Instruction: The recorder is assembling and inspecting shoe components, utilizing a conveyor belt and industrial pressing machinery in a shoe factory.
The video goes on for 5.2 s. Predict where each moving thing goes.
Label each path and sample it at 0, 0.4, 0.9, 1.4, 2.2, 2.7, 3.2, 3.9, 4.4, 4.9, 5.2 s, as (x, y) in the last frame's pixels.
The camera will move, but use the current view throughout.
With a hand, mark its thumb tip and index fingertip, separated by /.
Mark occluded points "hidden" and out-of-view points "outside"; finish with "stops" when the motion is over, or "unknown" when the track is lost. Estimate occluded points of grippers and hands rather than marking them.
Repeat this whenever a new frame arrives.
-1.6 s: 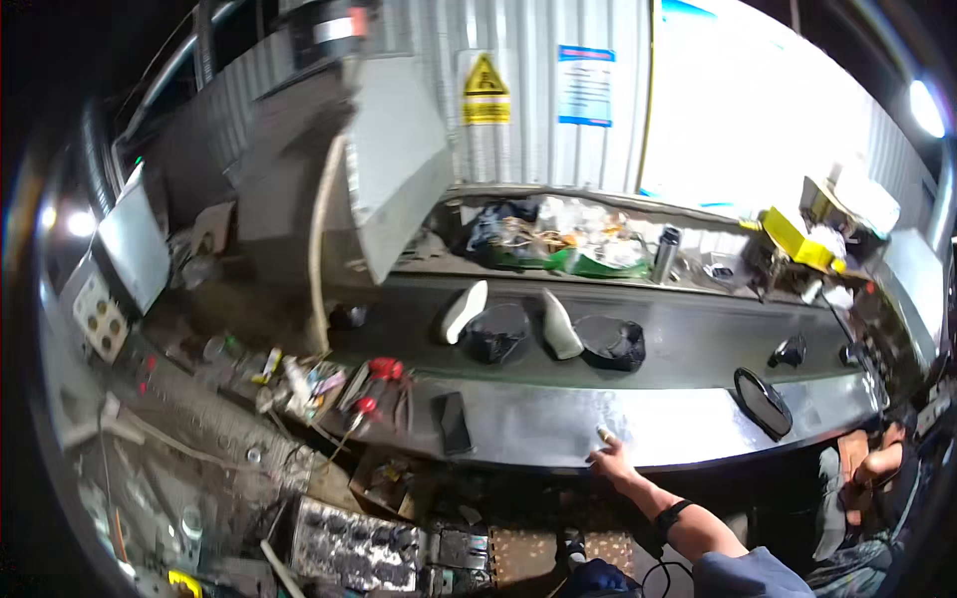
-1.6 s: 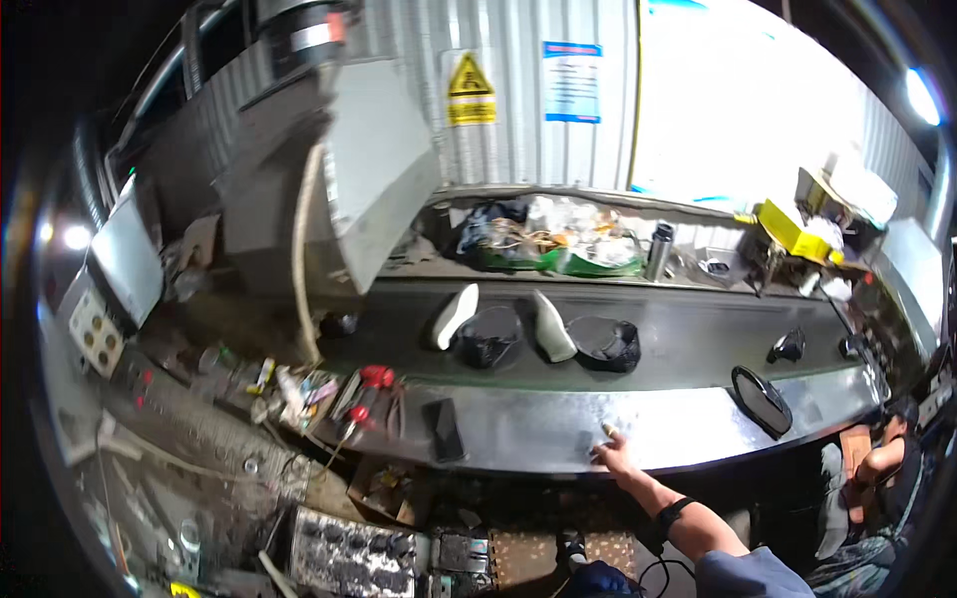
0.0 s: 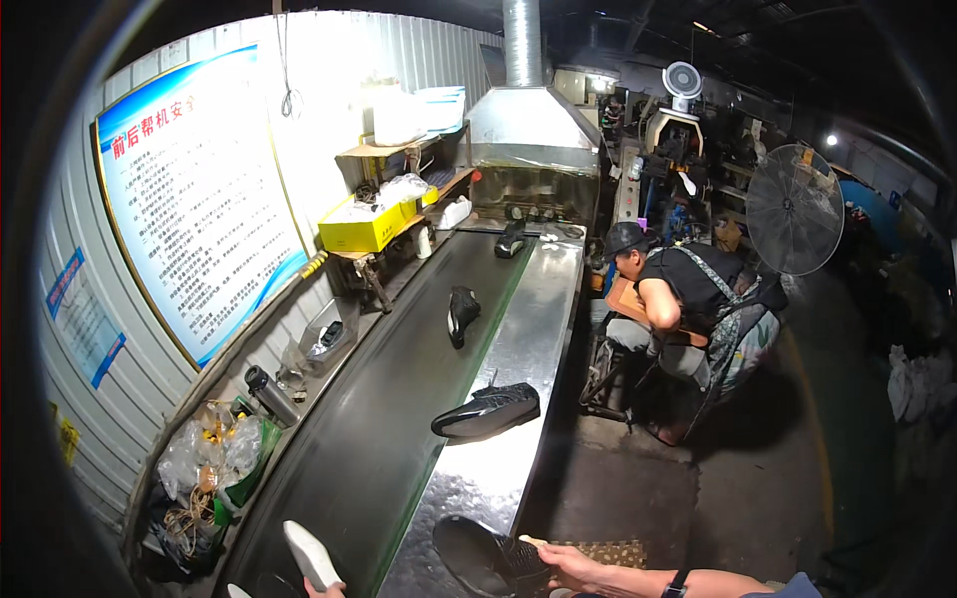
black lace-up shoe upper: (490, 558) (434, 536) outside (422, 597) outside outside hidden hidden hidden hidden hidden
green shoe last with white insole: (313, 558) outside outside hidden hidden hidden hidden hidden hidden hidden hidden
left hand: (322, 589)/(301, 591) outside outside (369, 594)/(366, 597) outside outside unknown
right hand: (530, 558)/(518, 550) (513, 518)/(498, 530) outside outside outside outside unknown

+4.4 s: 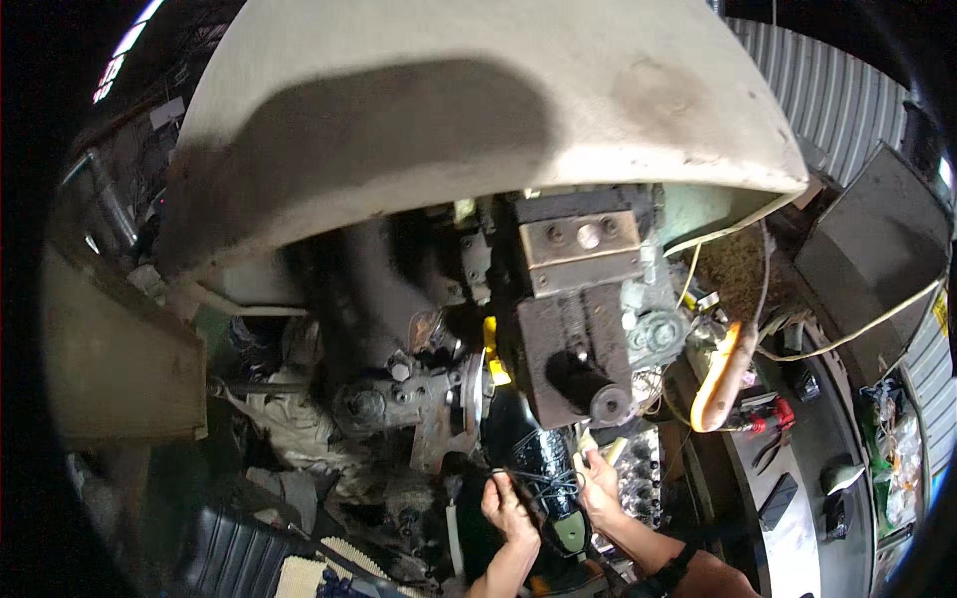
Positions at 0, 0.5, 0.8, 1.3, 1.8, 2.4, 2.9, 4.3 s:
left hand: (498, 471)/(512, 482) (498, 469)/(512, 474) (494, 475)/(517, 477) (514, 492)/(532, 482) (503, 568)/(493, 563) (485, 587)/(490, 574) outside unknown
right hand: (573, 455)/(578, 438) (576, 457)/(569, 458) (587, 463)/(572, 454) (590, 476)/(585, 452) (664, 476)/(677, 464) (687, 469)/(699, 450) (642, 583)/(622, 565) unknown

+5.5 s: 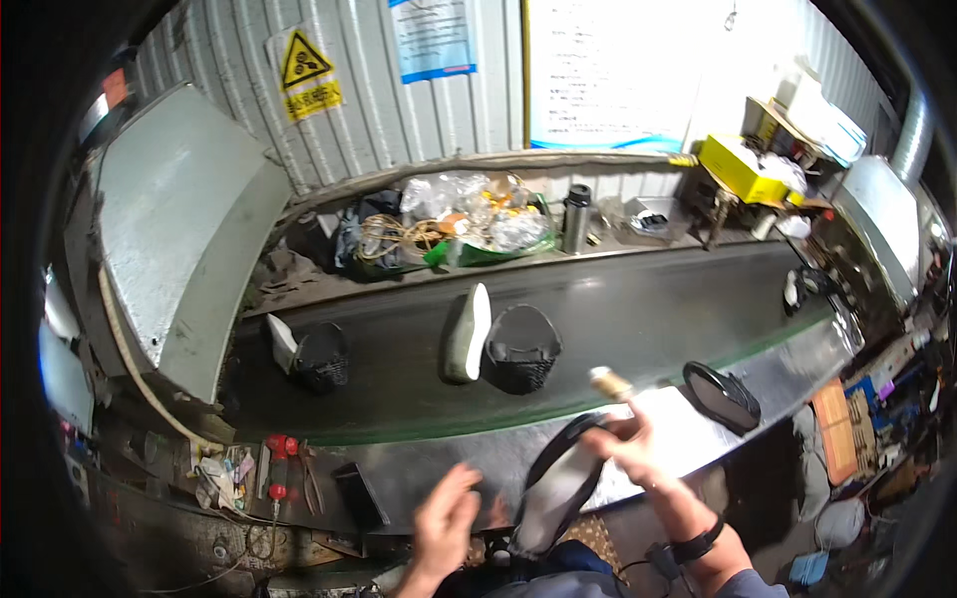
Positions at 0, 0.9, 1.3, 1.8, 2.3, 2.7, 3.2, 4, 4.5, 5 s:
black lace-up shoe on a last: (559, 486) (686, 321) stops
black lace-up shoe upper: hidden hidden (411, 560) (462, 505) (510, 535) (553, 515) (629, 379) (672, 319) stops
green shoe last with white insole: hidden hidden (413, 569) (436, 480) (512, 525) (555, 490) hidden hidden hidden hidden
black lace-up shoe upper: (522, 348) (522, 348) (522, 348) (522, 348) (522, 348) (522, 348) (522, 348) (575, 335) (617, 441) (610, 445)
green shoe last with white insole: (470, 333) (470, 333) (470, 333) (470, 333) (470, 333) (470, 333) (470, 333) (470, 333) (470, 333) (518, 348)
left hand: (472, 496)/(467, 472) outside (353, 588)/(366, 573) (455, 533)/(429, 490) (517, 559)/(502, 506) (535, 547)/(524, 485) (413, 554)/(389, 534) (371, 517)/(363, 502) (506, 364)/(503, 349) (502, 381)/(500, 350)
right hand: (588, 440)/(606, 383) (511, 445)/(505, 403) (445, 536)/(435, 456) (506, 537)/(526, 473) (490, 551)/(506, 484) (559, 517)/(563, 470) (655, 391)/(671, 371) (573, 378)/(576, 339) (662, 498)/(671, 481) (627, 474)/(659, 489)

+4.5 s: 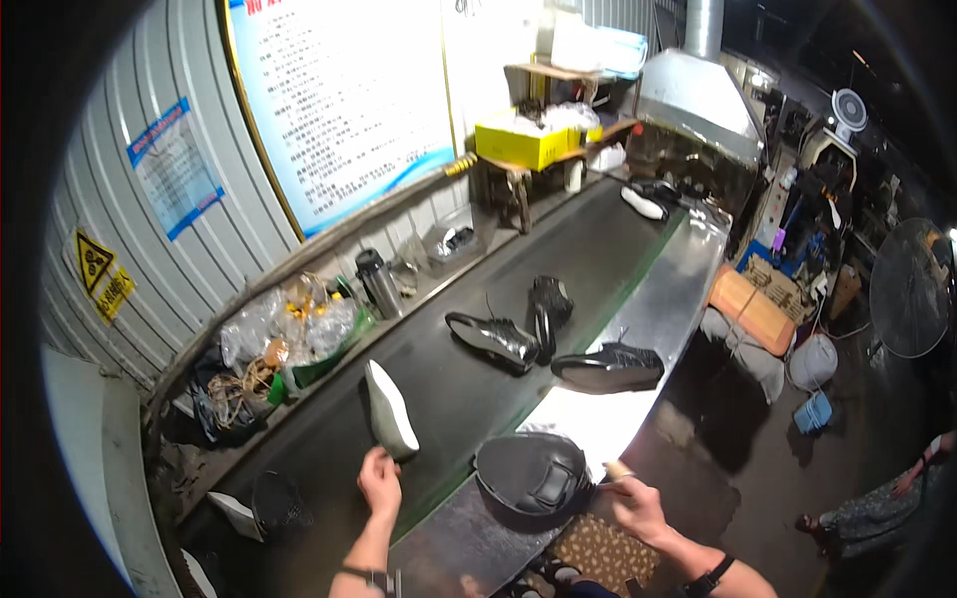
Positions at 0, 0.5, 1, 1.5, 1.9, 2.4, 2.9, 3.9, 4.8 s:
black lace-up shoe upper: (531, 477) (539, 475) (541, 476) (503, 558) (478, 558) (446, 556) (415, 553) (479, 542) hidden
green shoe last with white insole: (390, 410) (389, 437) hidden hidden hidden hidden hidden hidden hidden
left hand: (392, 461)/(381, 449) (398, 478)/(379, 452) (531, 582)/(531, 567) (462, 562)/(488, 547) outside outside/(417, 573) (426, 568)/(413, 557) (423, 514)/(424, 516) (436, 533)/(418, 536)
right hand: (611, 498)/(609, 479) (563, 496)/(609, 481) (548, 499)/(560, 458) (537, 597)/(531, 537) outside/(517, 585) outside/(451, 576) outside/(472, 542) outside/(508, 582) outside/(509, 565)

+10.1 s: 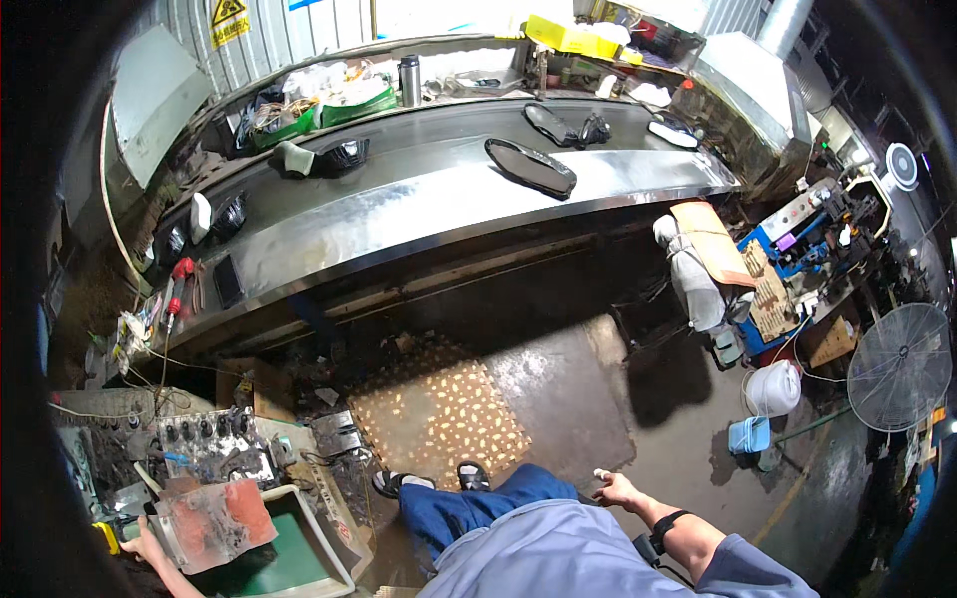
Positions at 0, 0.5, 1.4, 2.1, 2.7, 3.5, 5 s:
black lace-up shoe upper: hidden hidden hidden (115, 514) (89, 442) (269, 244) (472, 167)
green shoe last with white insole: (132, 531) (132, 539) (148, 555) (152, 562) (116, 494) (267, 252) hidden
black lace-up shoe upper: (341, 155) (341, 155) (341, 155) (341, 155) (341, 155) (341, 155) (370, 115)
green shoe last with white insole: (293, 157) (293, 157) (293, 157) (293, 157) (293, 157) (293, 157) (340, 157)
right hand: (596, 491)/(597, 473) (575, 477)/(571, 459) (508, 421)/(509, 402) (321, 292)/(323, 287) (252, 290)/(250, 283) (267, 189)/(279, 175) (349, 171)/(345, 145)

